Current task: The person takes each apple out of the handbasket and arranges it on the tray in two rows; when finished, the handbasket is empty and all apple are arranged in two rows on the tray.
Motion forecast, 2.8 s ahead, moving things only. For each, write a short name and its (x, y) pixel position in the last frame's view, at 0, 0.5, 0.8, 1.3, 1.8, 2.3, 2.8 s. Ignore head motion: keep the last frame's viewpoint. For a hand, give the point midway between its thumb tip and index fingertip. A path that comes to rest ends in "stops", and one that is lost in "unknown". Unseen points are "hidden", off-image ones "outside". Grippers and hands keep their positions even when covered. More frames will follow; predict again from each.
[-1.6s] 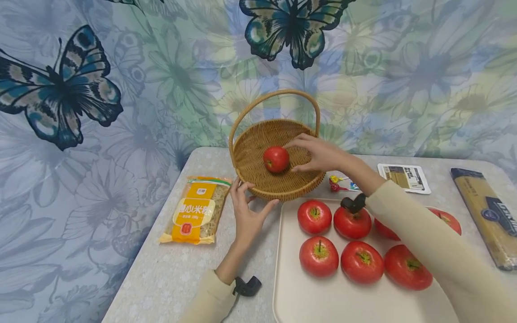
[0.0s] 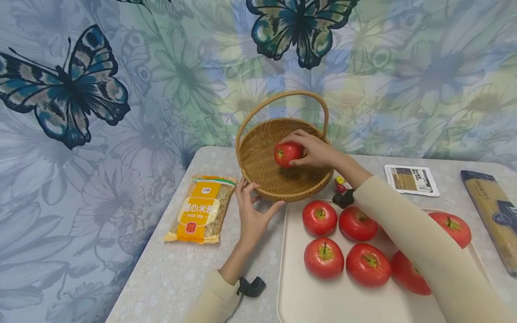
red apple: (288, 154) (347, 162) (398, 194) (463, 258) (468, 276) stops
right hand: (278, 155) (342, 167) (397, 198) (460, 255) (465, 269) (466, 274) (463, 270)

